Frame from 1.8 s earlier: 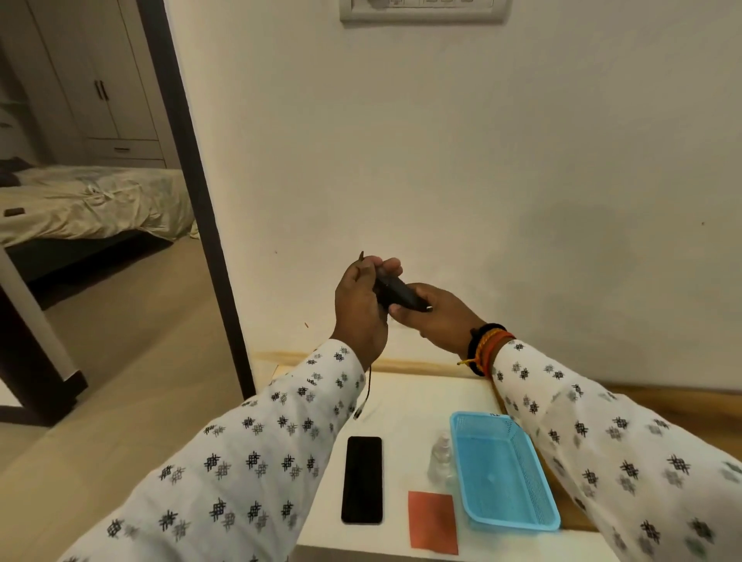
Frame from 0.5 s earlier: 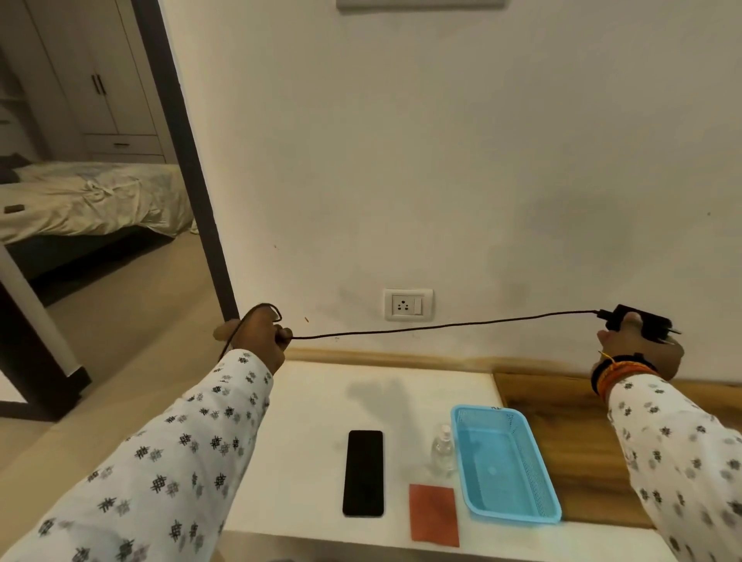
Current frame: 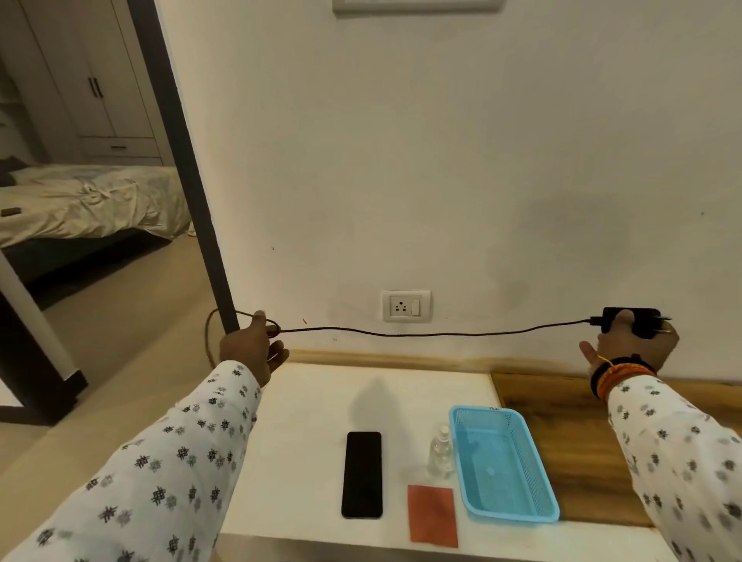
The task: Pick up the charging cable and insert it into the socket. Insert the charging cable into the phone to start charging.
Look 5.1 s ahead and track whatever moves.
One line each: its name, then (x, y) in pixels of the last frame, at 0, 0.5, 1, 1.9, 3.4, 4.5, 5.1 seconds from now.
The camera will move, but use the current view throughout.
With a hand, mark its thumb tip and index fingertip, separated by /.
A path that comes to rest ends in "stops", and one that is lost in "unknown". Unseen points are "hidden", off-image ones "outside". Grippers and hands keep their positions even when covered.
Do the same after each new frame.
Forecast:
black charger adapter: (632, 321) (583, 310) (541, 290) (430, 318) (398, 311) stops
black charging cable: (388, 335) (366, 375) (374, 371) (333, 389) (338, 374) (352, 368) (360, 337)
left hand: (270, 313)/(272, 329) (286, 346)/(288, 343) (306, 360)/(337, 387) (300, 328)/(308, 346) (324, 332)/(335, 339) (333, 306)/(328, 302) (382, 354)/(388, 369)
right hand: (621, 314)/(624, 315) (565, 302)/(591, 308) (528, 295)/(541, 289) (424, 333)/(431, 325) (404, 315)/(399, 318) (376, 406)/(361, 406) (385, 322)/(385, 316)

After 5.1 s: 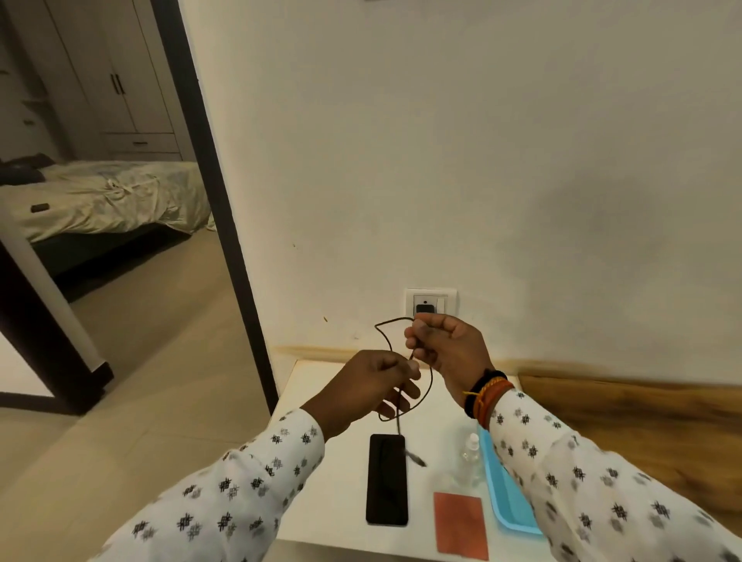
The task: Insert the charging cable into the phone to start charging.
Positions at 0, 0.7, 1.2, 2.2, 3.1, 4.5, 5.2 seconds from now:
black charging cable: (388, 342) (382, 350) (374, 449) (395, 450) (365, 465) (378, 441) (408, 378)
black smartphone: (387, 479) (387, 479) (387, 479) (376, 469) (373, 293) (360, 309) (354, 322)
left hand: (414, 360)/(418, 376) (365, 325)/(380, 331) (299, 394)/(309, 423) (382, 456)/(377, 473) (337, 281)/(391, 278) (332, 301)/(378, 294) (332, 306)/(371, 298)
right hand: (415, 326)/(415, 319) (419, 355)/(405, 346) (491, 298)/(463, 302) (469, 322)/(457, 320) (405, 340)/(397, 341) (425, 333)/(417, 344) (464, 352)/(445, 336)

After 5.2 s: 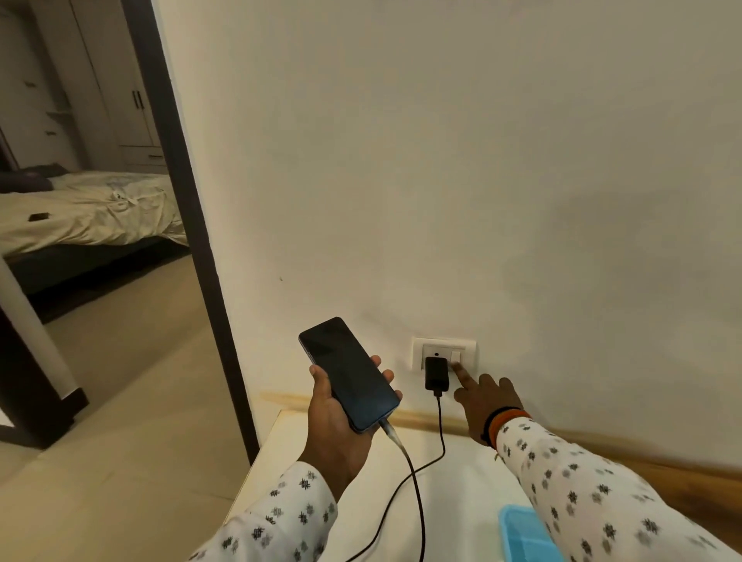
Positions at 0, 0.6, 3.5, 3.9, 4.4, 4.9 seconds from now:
black charging cable: (412, 473) (421, 470) (376, 534) (380, 528) (393, 514) (393, 514)
black smartphone: (349, 374) (348, 377) (334, 444) stops
left hand: (318, 365)/(369, 356) (318, 374)/(352, 359) (346, 451)/(337, 445) (386, 465)/(371, 450) outside/(439, 519) outside
right hand: (485, 426)/(461, 399) (469, 431)/(451, 412) (423, 477)/(412, 427) (443, 503)/(430, 447) outside/(516, 551) outside

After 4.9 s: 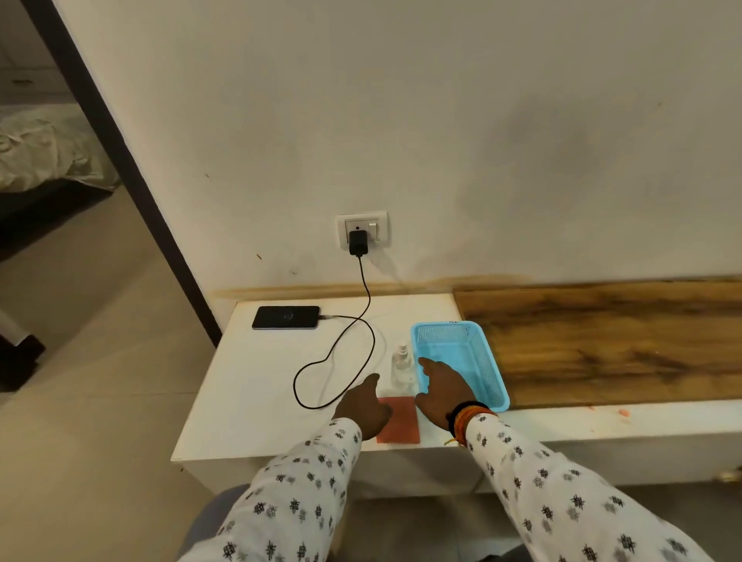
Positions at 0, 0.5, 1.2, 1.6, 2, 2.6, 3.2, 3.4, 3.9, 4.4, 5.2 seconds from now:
small clear spray bottle: (401, 367) (401, 367) (409, 335) (449, 320) (459, 333) stops
orange cloth: (399, 419) (399, 419) (399, 419) (399, 419) (399, 419) (399, 419) (399, 419) (389, 425) (388, 398) (433, 355) (460, 388)
left hand: (388, 408)/(374, 373) (383, 403)/(373, 382) (404, 343)/(401, 327) (444, 323)/(445, 319) (447, 341)/(453, 339) (404, 347)/(403, 336) (374, 403)/(370, 399) (376, 403)/(375, 399) (367, 378)/(373, 376) (401, 340)/(408, 335) (437, 354)/(441, 359)
right hand: (419, 394)/(422, 357) (399, 374)/(411, 346) (404, 340)/(412, 331) (446, 325)/(450, 318) (460, 341)/(459, 332) (443, 353)/(448, 344) (380, 406)/(390, 411) (381, 408)/(392, 410) (387, 386)/(396, 382) (452, 356)/(450, 349) (485, 365)/(489, 368)

